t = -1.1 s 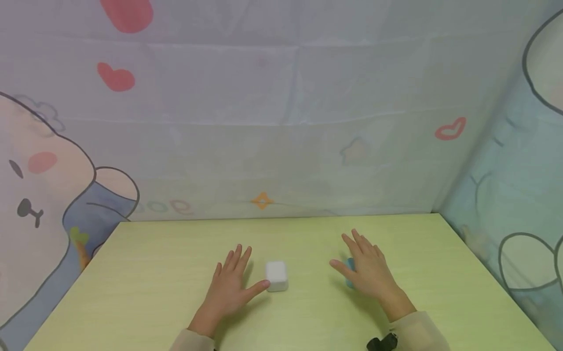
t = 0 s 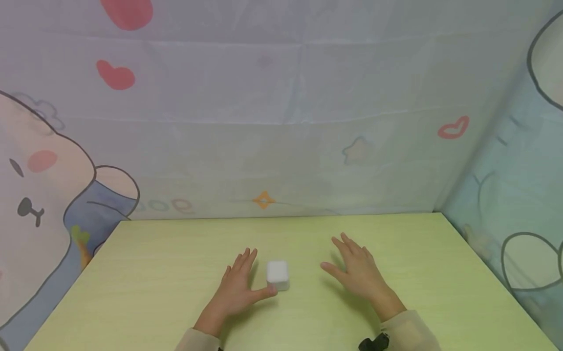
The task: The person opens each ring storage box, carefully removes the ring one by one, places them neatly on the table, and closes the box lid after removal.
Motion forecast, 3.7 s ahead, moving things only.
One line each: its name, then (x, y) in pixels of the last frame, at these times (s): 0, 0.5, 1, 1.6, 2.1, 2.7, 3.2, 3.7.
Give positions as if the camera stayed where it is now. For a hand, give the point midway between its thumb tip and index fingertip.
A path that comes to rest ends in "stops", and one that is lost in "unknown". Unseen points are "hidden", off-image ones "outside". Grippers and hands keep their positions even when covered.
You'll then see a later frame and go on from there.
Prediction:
right hand: (324, 246) (319, 247) (312, 251) (305, 253) (298, 255) (294, 257) (290, 259) (288, 261)

